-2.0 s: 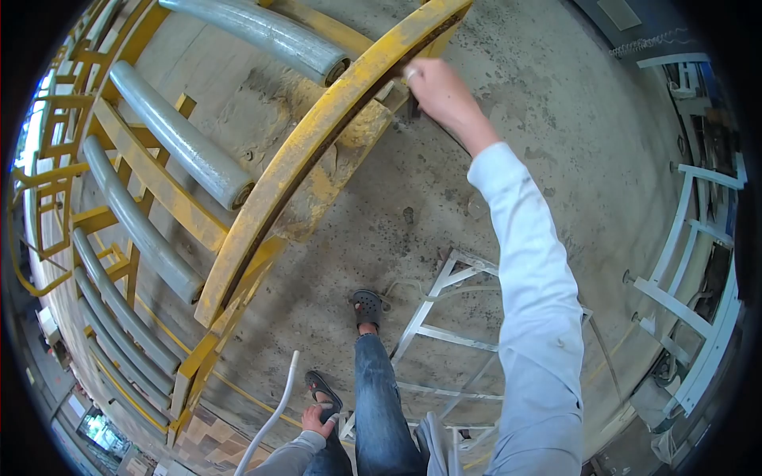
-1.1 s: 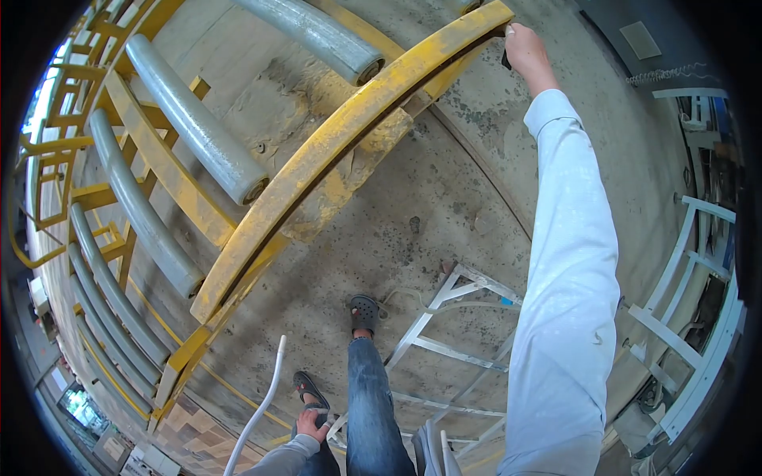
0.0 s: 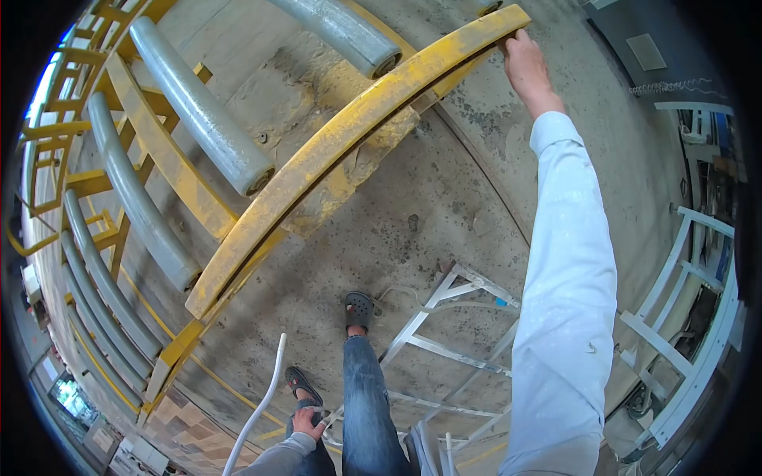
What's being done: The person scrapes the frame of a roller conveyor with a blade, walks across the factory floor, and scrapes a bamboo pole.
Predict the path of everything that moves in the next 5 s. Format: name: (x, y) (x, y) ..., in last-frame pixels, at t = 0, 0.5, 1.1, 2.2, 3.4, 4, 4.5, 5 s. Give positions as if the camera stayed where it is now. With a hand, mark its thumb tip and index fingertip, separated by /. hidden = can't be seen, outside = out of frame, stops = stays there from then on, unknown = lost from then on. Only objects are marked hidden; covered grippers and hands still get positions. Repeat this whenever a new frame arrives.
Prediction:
small dark metal scraper blade: (505, 45) (488, 84) (350, 178) (314, 228) (367, 296) (374, 301) hidden hidden
left hand: (328, 423)/(319, 411) (322, 425)/(314, 415) (326, 427)/(319, 416) (324, 439)/(318, 427) (318, 441)/(313, 431) (307, 428)/(302, 417) (318, 407)/(310, 397) (322, 403)/(313, 393)
right hand: (507, 47)/(505, 43) (494, 60)/(491, 61) (355, 173)/(354, 179) (304, 214)/(310, 215) (368, 302)/(371, 292) (373, 309)/(378, 298) (371, 145)/(377, 135) (330, 182)/(334, 166)

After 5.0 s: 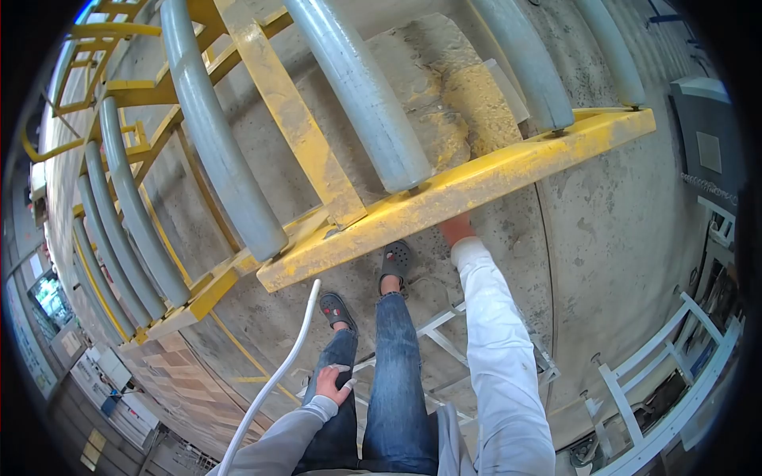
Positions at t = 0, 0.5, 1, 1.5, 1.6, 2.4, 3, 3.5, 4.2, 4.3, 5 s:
small dark metal scraper blade: hidden hidden (373, 253) (394, 285) (399, 280) hidden hidden hidden outside outside (399, 468)
left hand: (353, 382)/(346, 370) (342, 389)/(336, 377) (314, 401)/(309, 390) (315, 409)/(311, 399) (311, 402)/(305, 393) (292, 421)/(286, 415) (263, 414)/(257, 408) (205, 399)/(204, 394) (84, 435)/(82, 441) unknown
right hand: (435, 184)/(443, 169) (398, 191)/(403, 178) (381, 259)/(381, 252) (402, 291)/(406, 287) (404, 283)/(408, 278) (385, 171)/(387, 161) (465, 351)/(468, 344) (405, 457)/(412, 456) outside outside (394, 470)/(403, 468)

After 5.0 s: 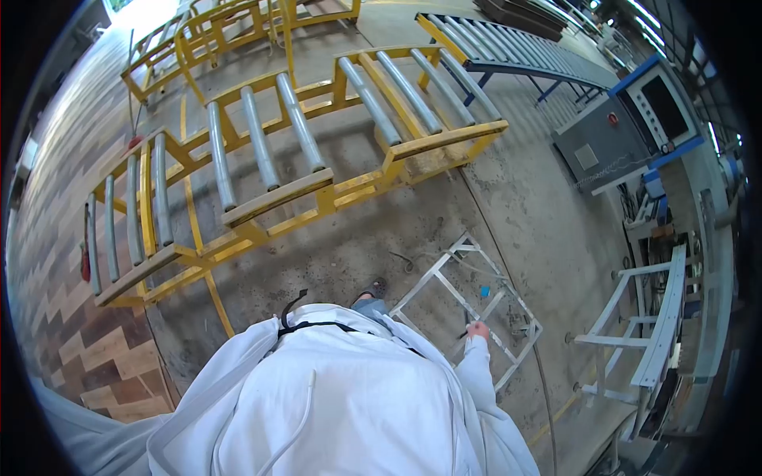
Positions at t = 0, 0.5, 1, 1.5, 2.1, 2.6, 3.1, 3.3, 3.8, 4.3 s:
small dark metal scraper blade: (467, 321) (449, 337) (444, 357) (458, 340) (454, 355) (422, 310) (397, 237) (387, 209) (299, 222) (206, 258)
left hand: (298, 313)/(293, 311) (302, 313)/(294, 306) (297, 312)/(286, 299) (263, 303)/(248, 290) (240, 325)/(218, 322) (251, 311)/(246, 309) (249, 315)/(234, 323) (264, 347)/(254, 355) (251, 386)/(244, 393) (244, 411)/(249, 413)
right hand: (464, 326)/(470, 324) (448, 342)/(453, 340) (442, 364)/(446, 364) (454, 343)/(457, 345) (453, 355)/(450, 355) (428, 305)/(432, 304) (423, 260)/(425, 261) (387, 214)/(389, 213) (298, 225)/(301, 222) (207, 260)/(210, 257)

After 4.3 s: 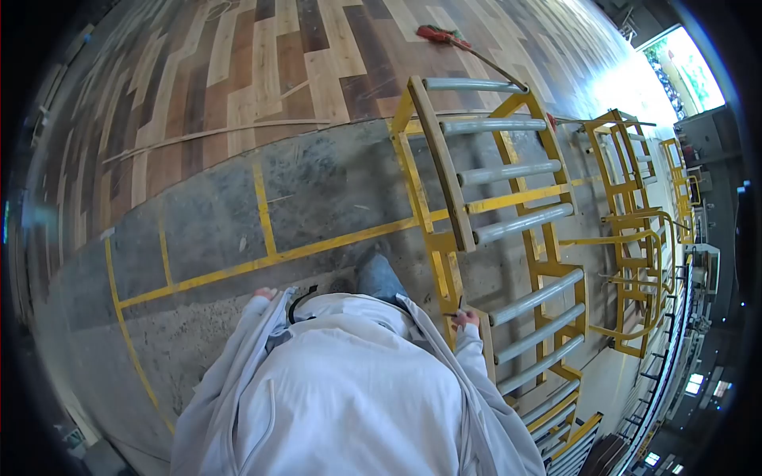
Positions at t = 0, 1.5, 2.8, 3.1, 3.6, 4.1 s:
small dark metal scraper blade: (457, 309) (420, 112) (469, 71) (480, 50) (501, 58) (483, 50)
left hand: (277, 290)/(273, 290) (303, 35)/(302, 37) outside outside/(455, 2) outside/(474, 1) (506, 15)/(505, 17)
right hand: (456, 312)/(457, 313) (426, 109)/(427, 116) (478, 72)/(475, 76) (484, 52)/(483, 53) (503, 58)/(502, 60) (487, 51)/(483, 54)

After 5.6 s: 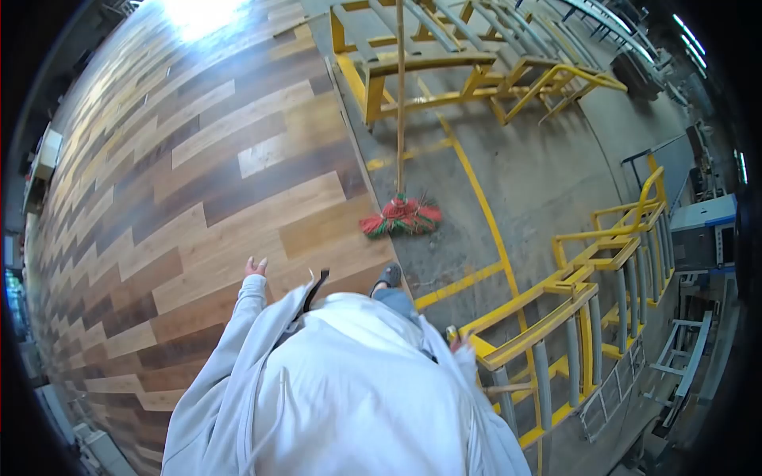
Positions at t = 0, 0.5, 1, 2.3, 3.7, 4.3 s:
small dark metal scraper blade: (452, 336) (462, 270) (466, 358) (456, 195) (426, 55) (409, 55)
left hand: (265, 261)/(251, 256) (273, 268)/(272, 264) (328, 181)/(327, 178) (288, 184)/(281, 186) (265, 91)/(260, 95) (270, 78)/(265, 81)
right hand: (469, 335)/(467, 334) (466, 270)/(469, 271) (472, 360)/(470, 360) (461, 190)/(464, 192) (425, 57)/(429, 55) (412, 57)/(415, 55)

